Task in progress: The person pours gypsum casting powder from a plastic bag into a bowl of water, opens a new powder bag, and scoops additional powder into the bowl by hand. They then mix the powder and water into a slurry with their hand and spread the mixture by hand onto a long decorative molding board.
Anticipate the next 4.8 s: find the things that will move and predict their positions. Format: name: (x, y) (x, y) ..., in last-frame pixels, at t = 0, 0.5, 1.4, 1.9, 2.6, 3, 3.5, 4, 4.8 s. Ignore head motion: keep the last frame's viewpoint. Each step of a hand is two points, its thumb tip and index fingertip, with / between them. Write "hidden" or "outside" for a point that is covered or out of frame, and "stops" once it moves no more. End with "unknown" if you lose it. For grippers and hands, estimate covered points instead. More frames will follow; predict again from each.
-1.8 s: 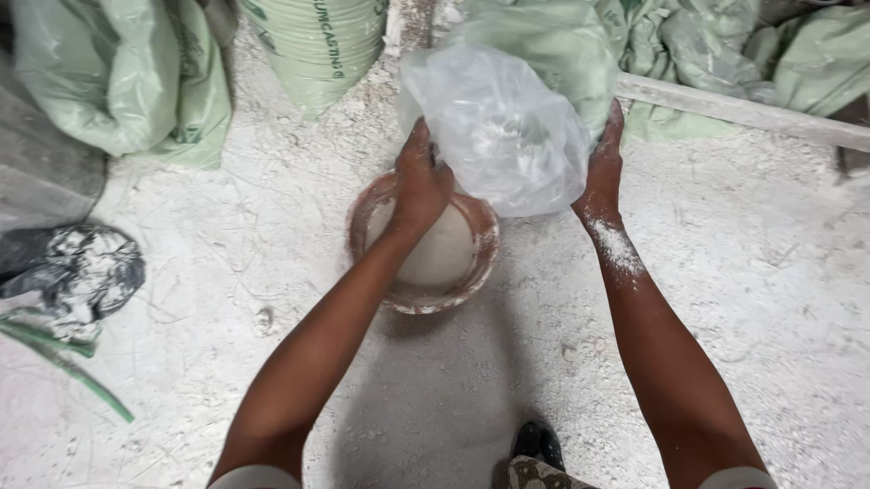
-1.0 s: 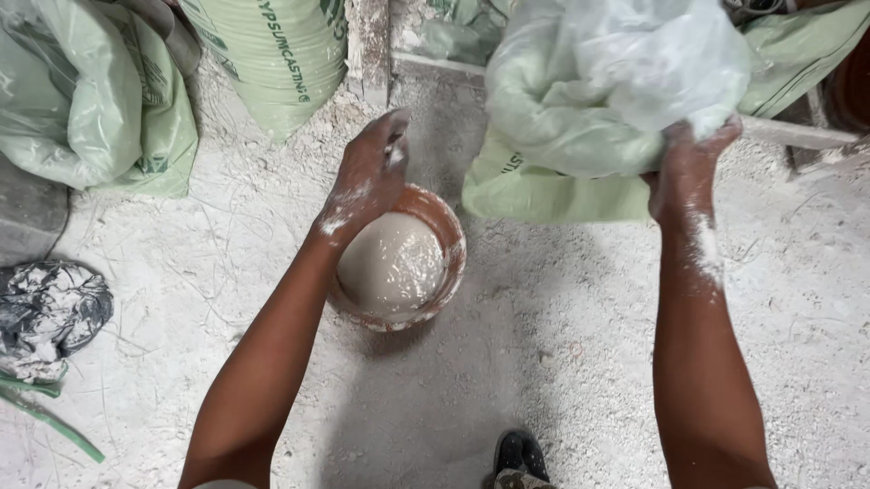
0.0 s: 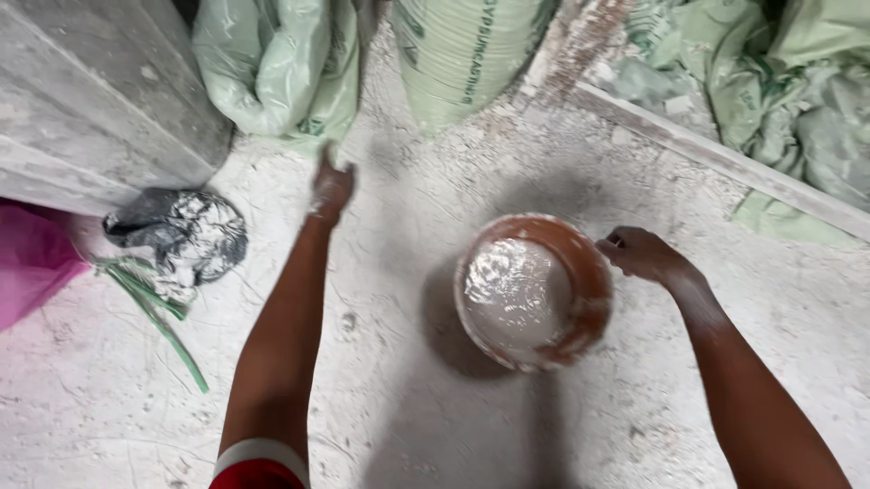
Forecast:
empty green sack with rolled rim: (279, 68) (289, 91) (435, 114) (792, 122) outside hidden hidden hidden hidden
left hand: (369, 152)/(337, 110) (282, 145)/(289, 128) (326, 296)/(323, 249) (431, 310)/(426, 254) (501, 354)/(451, 328) (542, 337)/(500, 327) outside outside outside
right hand: (588, 244)/(602, 251) (500, 309)/(502, 307) (457, 182)/(512, 138) (750, 153)/(860, 193) (736, 149)/(746, 124) (629, 218)/(586, 241) outside outside outside

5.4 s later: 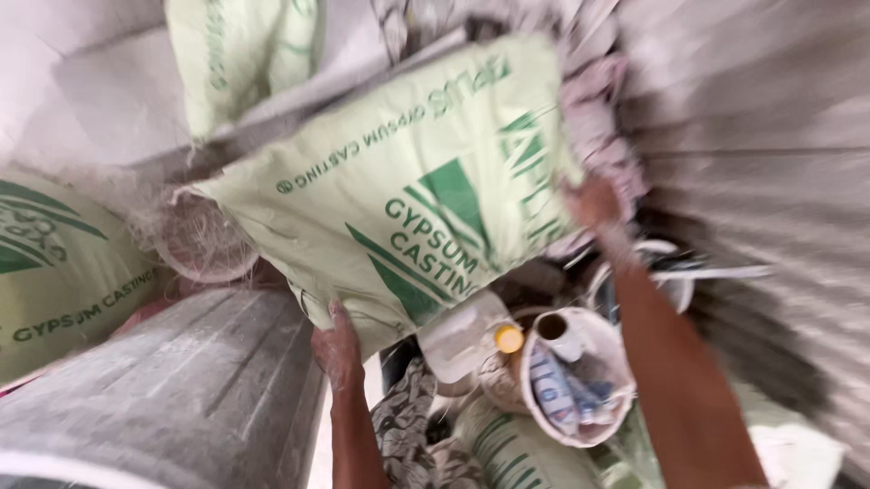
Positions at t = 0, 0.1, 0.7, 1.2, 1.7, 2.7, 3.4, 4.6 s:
full green gypsum powder sack: (405, 197) (408, 195) outside outside outside outside outside outside
left hand: (336, 293)/(328, 305) (337, 288)/(340, 305) outside outside outside outside outside outside
right hand: (540, 170)/(571, 163) (550, 171)/(575, 153) outside outside outside outside outside outside

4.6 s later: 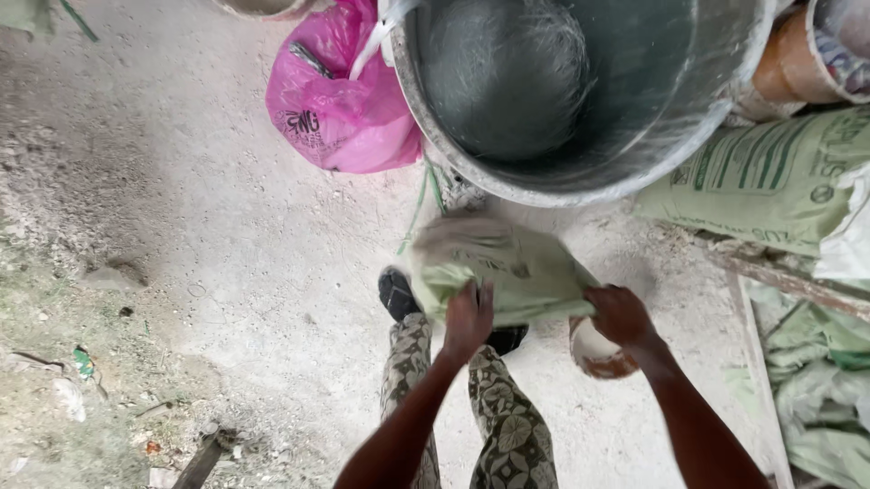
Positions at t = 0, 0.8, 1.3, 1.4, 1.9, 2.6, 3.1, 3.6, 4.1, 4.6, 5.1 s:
full green gypsum powder sack: (500, 272) (492, 283) (496, 264) (497, 261) (497, 265) (500, 267) (506, 254) (498, 270) (498, 258) (499, 248) (512, 212)
knife with patterned handle: (311, 61) (328, 169) (339, 241) (382, 273) hidden hidden (466, 290) (502, 236) (509, 238) (478, 209) (396, 125)
left hand: (491, 288)/(488, 299) (314, 115)/(324, 55) (330, 268)/(332, 250) (362, 297)/(363, 280) (416, 322)/(409, 306) (437, 322)/(424, 316) (478, 297)/(475, 272) (491, 268)/(492, 258) (493, 258)/(499, 245) (474, 234)/(479, 218) (379, 152)/(378, 125)
right hand: (587, 306)/(584, 289) (576, 326)/(593, 313) (451, 310)/(475, 315) (438, 300)/(453, 311) (457, 299)/(454, 310) (457, 312)/(457, 315) (500, 294)/(499, 279) (498, 282)/(517, 275) (531, 273)/(539, 271) (825, 425)/(806, 417) (647, 254)/(663, 247)

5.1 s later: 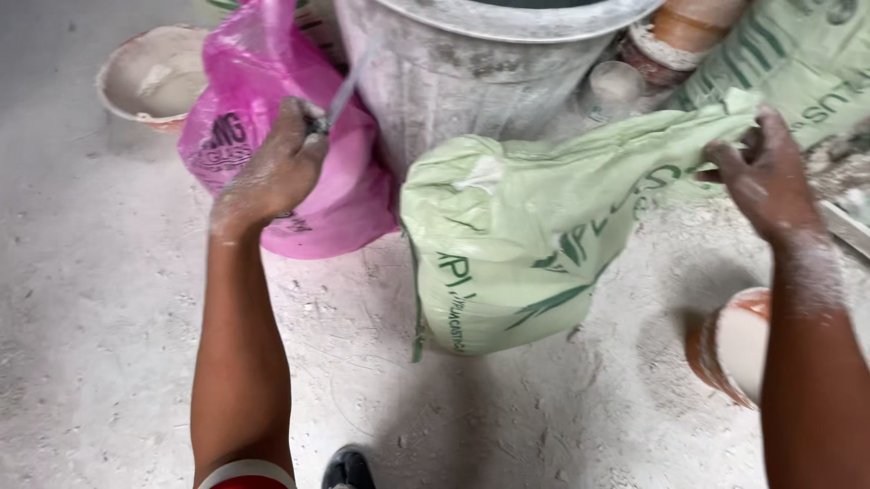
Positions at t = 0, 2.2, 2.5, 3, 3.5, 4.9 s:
full green gypsum powder sack: (523, 231) (531, 256) (531, 256) (524, 247) (506, 248) (543, 242)
knife with patterned handle: (337, 103) (315, 167) stops
white stitching string: hidden (705, 49) (266, 119) hidden hidden hidden
left hand: (325, 141)/(316, 118) (528, 73)/(547, 99) (175, 67)/(220, 65) (107, 205)/(130, 180) (395, 235)/(366, 236) (541, 123)/(511, 133)
right hand: (720, 147)/(730, 133) outside (643, 138)/(616, 131) (428, 201)/(433, 184) (508, 231)/(513, 214) (616, 230)/(616, 224)

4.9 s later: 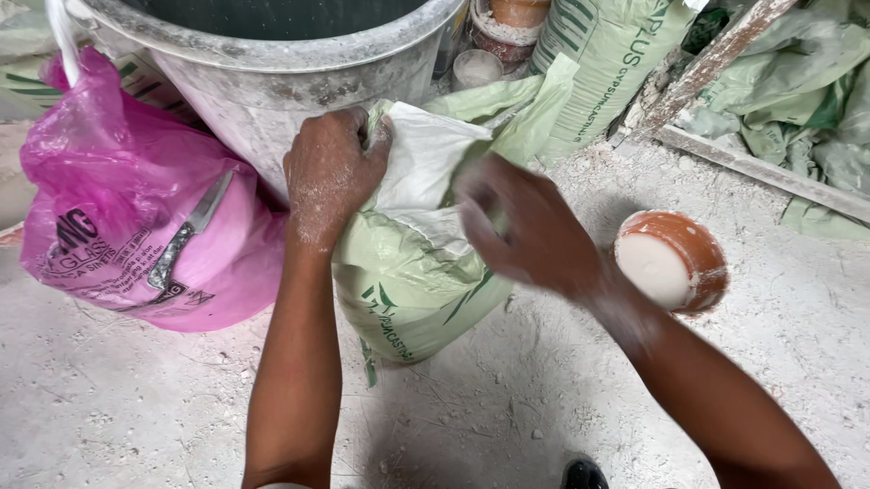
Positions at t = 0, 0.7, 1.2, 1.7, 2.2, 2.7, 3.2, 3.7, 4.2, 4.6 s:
full green gypsum powder sack: (428, 238) (448, 244) (451, 244) (439, 239) (441, 241) (442, 237) (447, 244) (446, 223) (423, 229) (418, 241)
left hand: (387, 133)/(366, 147) (380, 140)/(371, 167) (364, 117)/(373, 146) (343, 112)/(348, 145) (467, 210)/(462, 184) (399, 256)/(384, 219) (426, 137)/(415, 167) (331, 125)/(343, 151) (293, 170)/(239, 156) (348, 190)/(353, 194)
right hand: (476, 211)/(475, 205) (448, 204)/(449, 194) (455, 286)/(451, 272) (423, 270)/(418, 253) (453, 219)/(452, 202) (446, 256)/(437, 244) (431, 226)/(431, 180) (387, 298)/(373, 237) (399, 366)/(370, 341) (449, 211)/(484, 159)

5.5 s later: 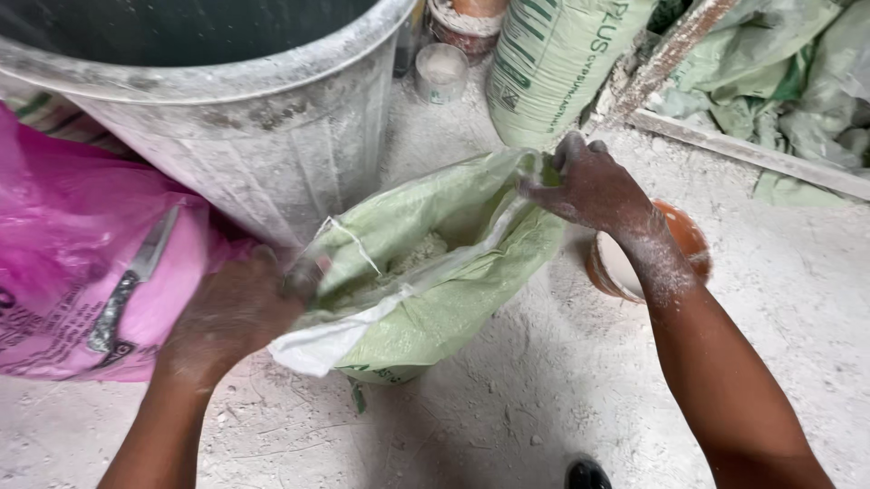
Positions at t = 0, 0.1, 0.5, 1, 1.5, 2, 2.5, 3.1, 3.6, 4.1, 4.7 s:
full green gypsum powder sack: (421, 272) (420, 272) (408, 266) (404, 274) (406, 290) (410, 261) (409, 268) (423, 282) (451, 312) (441, 258) (434, 272)
left hand: (299, 277)/(276, 304) (327, 299)/(314, 297) (274, 318)/(259, 292) (327, 347)/(310, 338) (328, 379)/(355, 344) (335, 224)/(344, 240) (285, 212)/(313, 223) (364, 318)/(354, 321) (377, 361)/(387, 379) (350, 337)/(346, 347) (383, 253)/(362, 233)
right hand: (528, 187)/(566, 170) (525, 195)/(544, 180) (528, 167)/(509, 169) (484, 185)/(475, 175) (482, 84)/(465, 110) (485, 192)/(474, 205) (495, 205)/(513, 187) (498, 216)/(500, 239) (513, 253)/(513, 268) (509, 170)/(505, 187) (482, 213)/(476, 229)

